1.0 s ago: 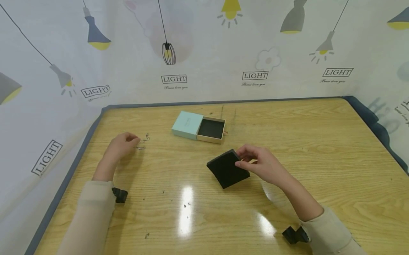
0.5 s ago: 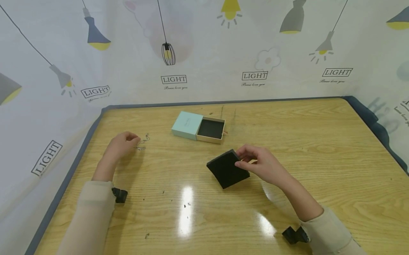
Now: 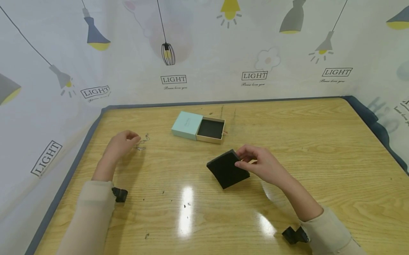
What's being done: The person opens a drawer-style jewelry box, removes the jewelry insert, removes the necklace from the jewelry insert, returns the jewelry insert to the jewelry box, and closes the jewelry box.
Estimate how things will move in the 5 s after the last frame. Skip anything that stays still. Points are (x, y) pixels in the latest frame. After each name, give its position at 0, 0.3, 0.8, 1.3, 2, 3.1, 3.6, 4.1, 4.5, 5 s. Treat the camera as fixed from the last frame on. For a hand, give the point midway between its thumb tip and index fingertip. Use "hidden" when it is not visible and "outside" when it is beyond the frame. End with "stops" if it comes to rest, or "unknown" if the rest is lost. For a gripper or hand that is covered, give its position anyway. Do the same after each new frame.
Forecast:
left hand: (143, 135) (144, 134) (148, 131) (155, 128) (168, 125) (190, 127) (193, 130) stops

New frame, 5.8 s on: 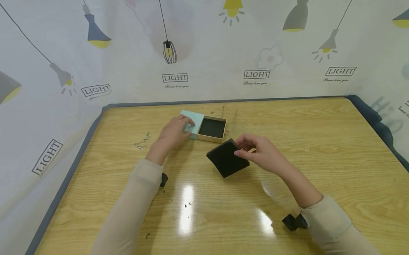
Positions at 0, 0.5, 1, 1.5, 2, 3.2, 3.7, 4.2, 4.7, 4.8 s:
black foam jewelry insert: (227, 158) (225, 155) (223, 151) (221, 144) (221, 134) (220, 124) (213, 126) stops
right hand: (234, 150) (231, 146) (229, 142) (229, 137) (230, 130) (229, 117) (223, 123) (219, 127) stops

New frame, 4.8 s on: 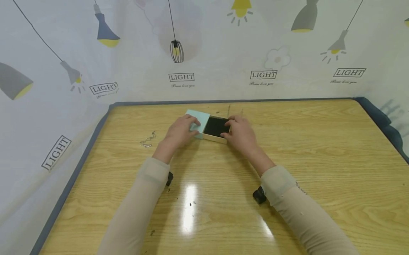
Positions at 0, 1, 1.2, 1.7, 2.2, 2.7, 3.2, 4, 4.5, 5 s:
right hand: (224, 129) (220, 129) (220, 129) (220, 130) (216, 129) (214, 128) (214, 128) (214, 128) (212, 128) (211, 128)

